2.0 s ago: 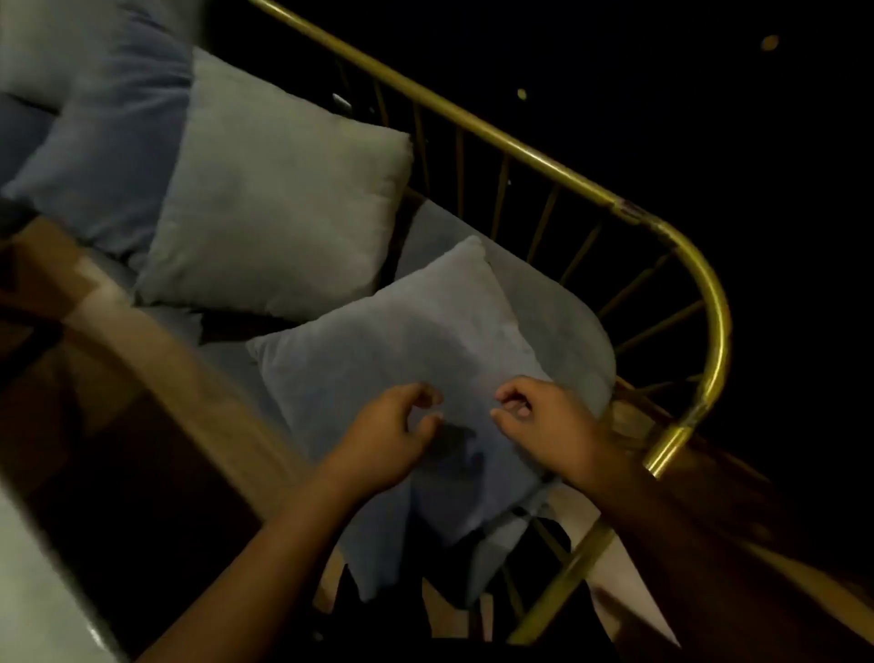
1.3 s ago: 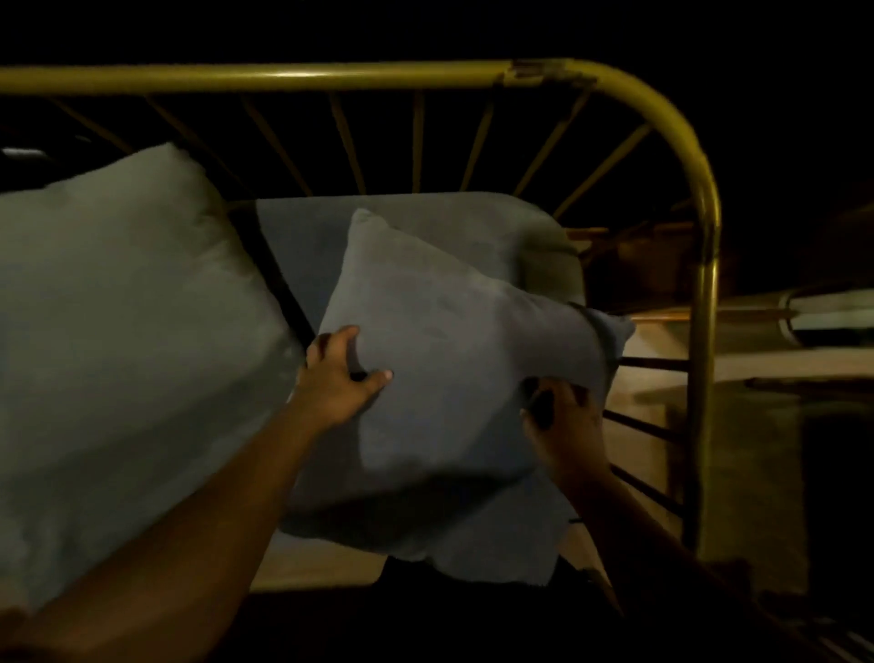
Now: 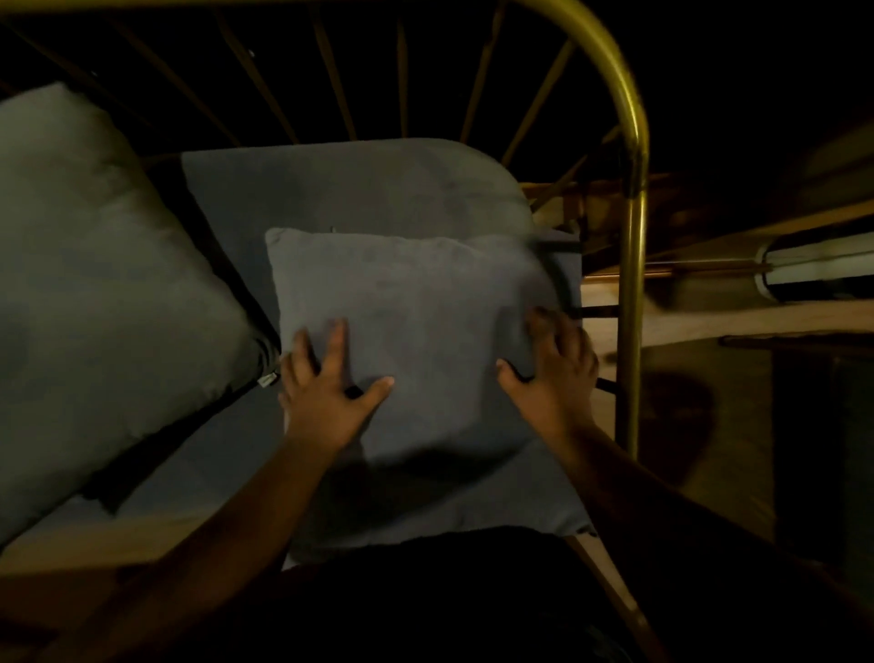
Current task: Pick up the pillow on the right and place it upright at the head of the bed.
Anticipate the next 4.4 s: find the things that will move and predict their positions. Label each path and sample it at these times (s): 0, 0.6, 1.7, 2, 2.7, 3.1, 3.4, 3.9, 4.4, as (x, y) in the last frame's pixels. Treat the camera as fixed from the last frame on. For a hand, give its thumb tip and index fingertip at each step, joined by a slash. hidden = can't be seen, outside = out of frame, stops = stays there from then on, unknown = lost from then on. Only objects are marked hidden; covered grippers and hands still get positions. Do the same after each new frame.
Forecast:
grey-green pillow: (96, 301) (96, 301) (132, 301) (94, 284) outside (429, 66) (430, 100) stops
left hand: (392, 376)/(334, 319) (231, 359)/(227, 337) outside outside (19, 125)/outside (317, 140)/(195, 13) (311, 60)/outside (206, 105)/outside outside
right hand: (494, 363)/(534, 308) (341, 337)/(352, 315) (27, 257)/(91, 190) outside (244, 73)/outside (477, 153)/(614, 41) (455, 37)/outside (336, 118)/(369, 3) outside

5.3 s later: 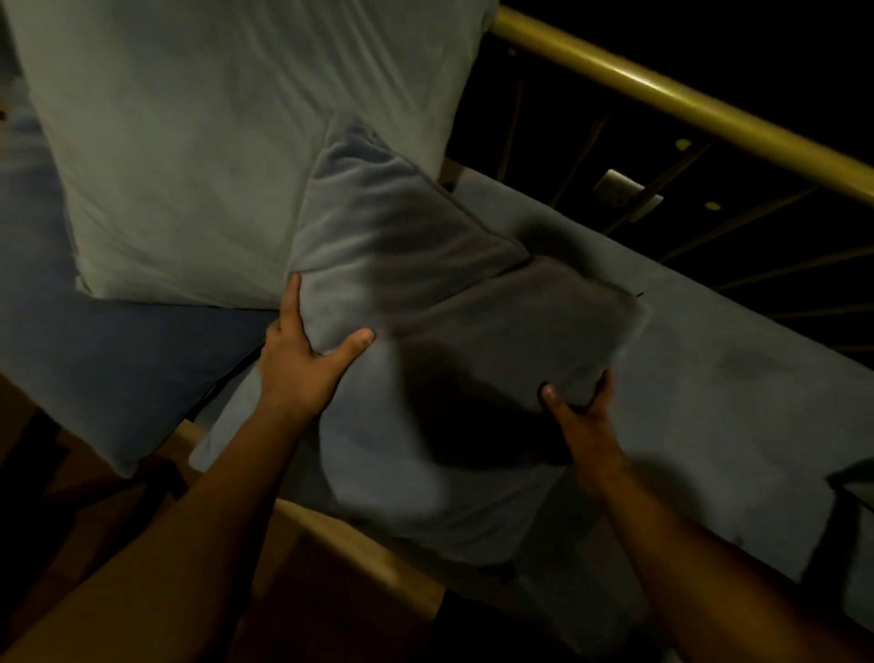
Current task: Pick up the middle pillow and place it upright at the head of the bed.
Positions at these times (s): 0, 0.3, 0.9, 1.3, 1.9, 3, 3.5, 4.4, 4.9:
blue pillow: (430, 362) (465, 377) (507, 450) (446, 422) (437, 425) (437, 425) (437, 425) (437, 425) (447, 431)
grey-green pillow: (218, 137) (218, 137) (218, 137) (218, 137) (218, 137) outside outside (682, 164) (676, 167)
left hand: (368, 325)/(290, 267) (393, 364)/(313, 289) (480, 406)/(399, 333) (408, 363)/(355, 300) (362, 252)/(335, 191) outside outside (549, 152)/(491, 45) (380, 394)/(362, 346)
right hand: (538, 384)/(594, 351) (578, 425)/(656, 387) (652, 494)/(737, 467) (534, 458)/(624, 442) (432, 294)/(501, 236) outside outside (778, 272)/outside (552, 464)/(598, 471)

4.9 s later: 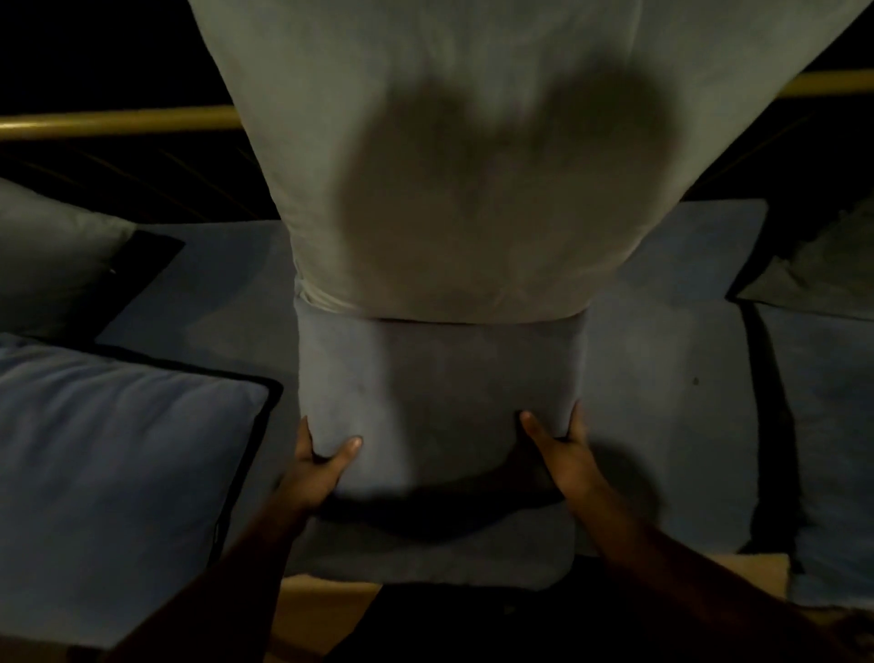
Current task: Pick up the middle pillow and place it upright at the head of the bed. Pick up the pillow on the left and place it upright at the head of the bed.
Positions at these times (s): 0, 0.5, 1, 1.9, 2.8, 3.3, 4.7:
blue pillow: (437, 437) (448, 438) (442, 479) stops
grey-green pillow: (52, 260) (52, 260) (52, 260) (52, 260) (52, 260) (2, 208) (347, 248)
left hand: (359, 444)/(324, 415) (383, 443)/(312, 416) (367, 447)/(359, 413) outside outside outside outside
right hand: (517, 415)/(561, 396) (507, 417)/(564, 399) (452, 438)/(458, 418) outside outside outside (56, 538)/(363, 329)

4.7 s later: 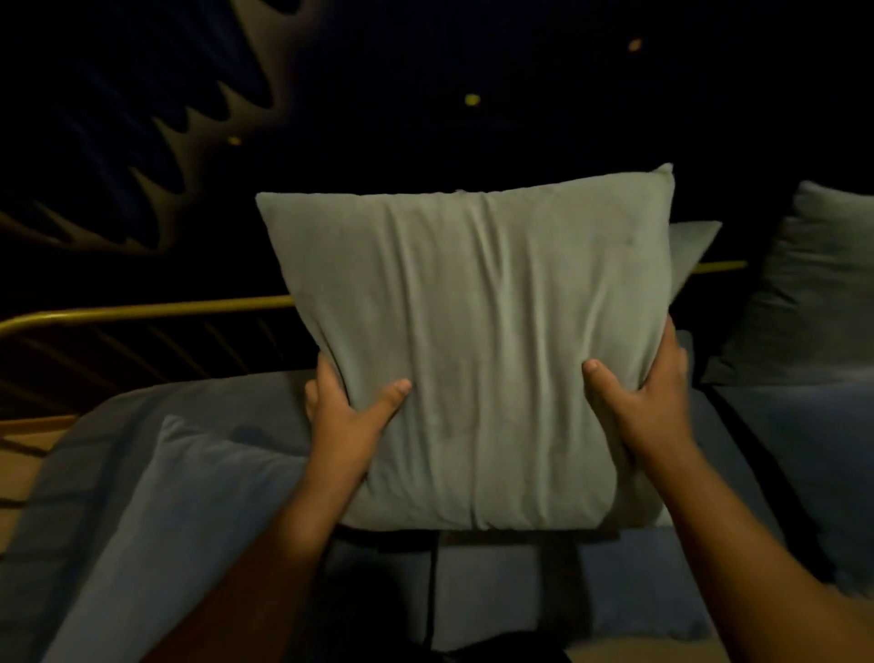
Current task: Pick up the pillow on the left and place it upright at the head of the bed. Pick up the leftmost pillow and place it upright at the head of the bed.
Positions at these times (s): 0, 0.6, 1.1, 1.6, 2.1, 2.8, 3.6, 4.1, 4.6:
blue pillow: (178, 533) (178, 533) (178, 533) (178, 533) (181, 604) (55, 617) (99, 577) stops
grey-green pillow: (485, 355) (523, 366) (580, 369) (580, 369) (580, 369) (580, 369) (580, 369) (580, 369) (538, 369)
left hand: (410, 383)/(342, 341) (506, 416)/(444, 380) (369, 470)/(347, 451) outside outside outside (147, 530)/(153, 504) (402, 462)/(390, 418) (484, 369)/(413, 333)
right hand: (590, 362)/(652, 305) (642, 384)/(714, 350) (409, 457)/(402, 427) (237, 516)/(239, 491) (178, 507)/(204, 450) outside (211, 502)/(223, 459) (481, 439)/(495, 403) (658, 374)/(722, 332)

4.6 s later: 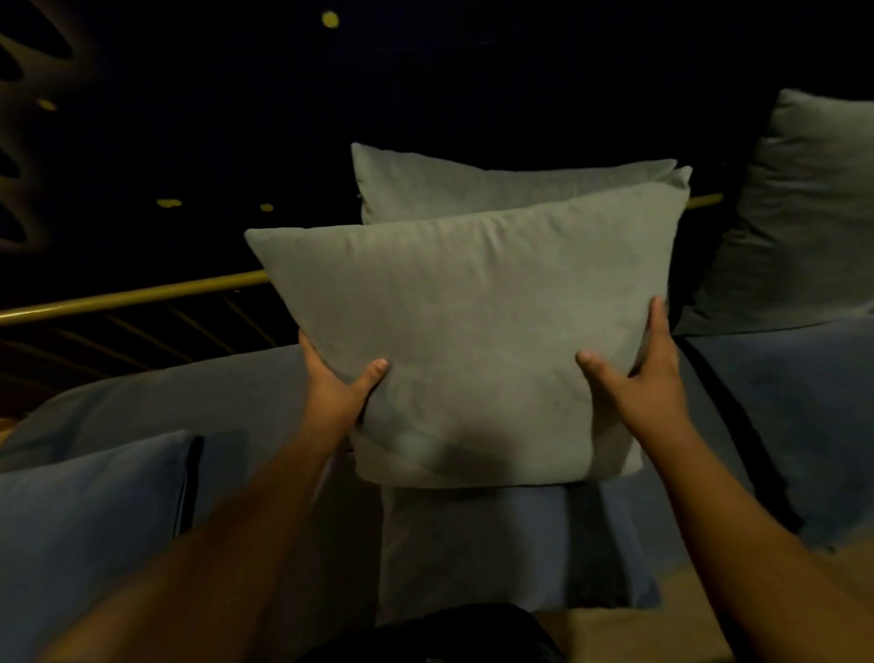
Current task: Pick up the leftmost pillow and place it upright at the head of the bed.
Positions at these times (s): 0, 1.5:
grey-green pillow: (492, 335) (71, 306)
left hand: (386, 357)/(307, 321) outside
right hand: (577, 353)/(658, 295) outside/(41, 287)

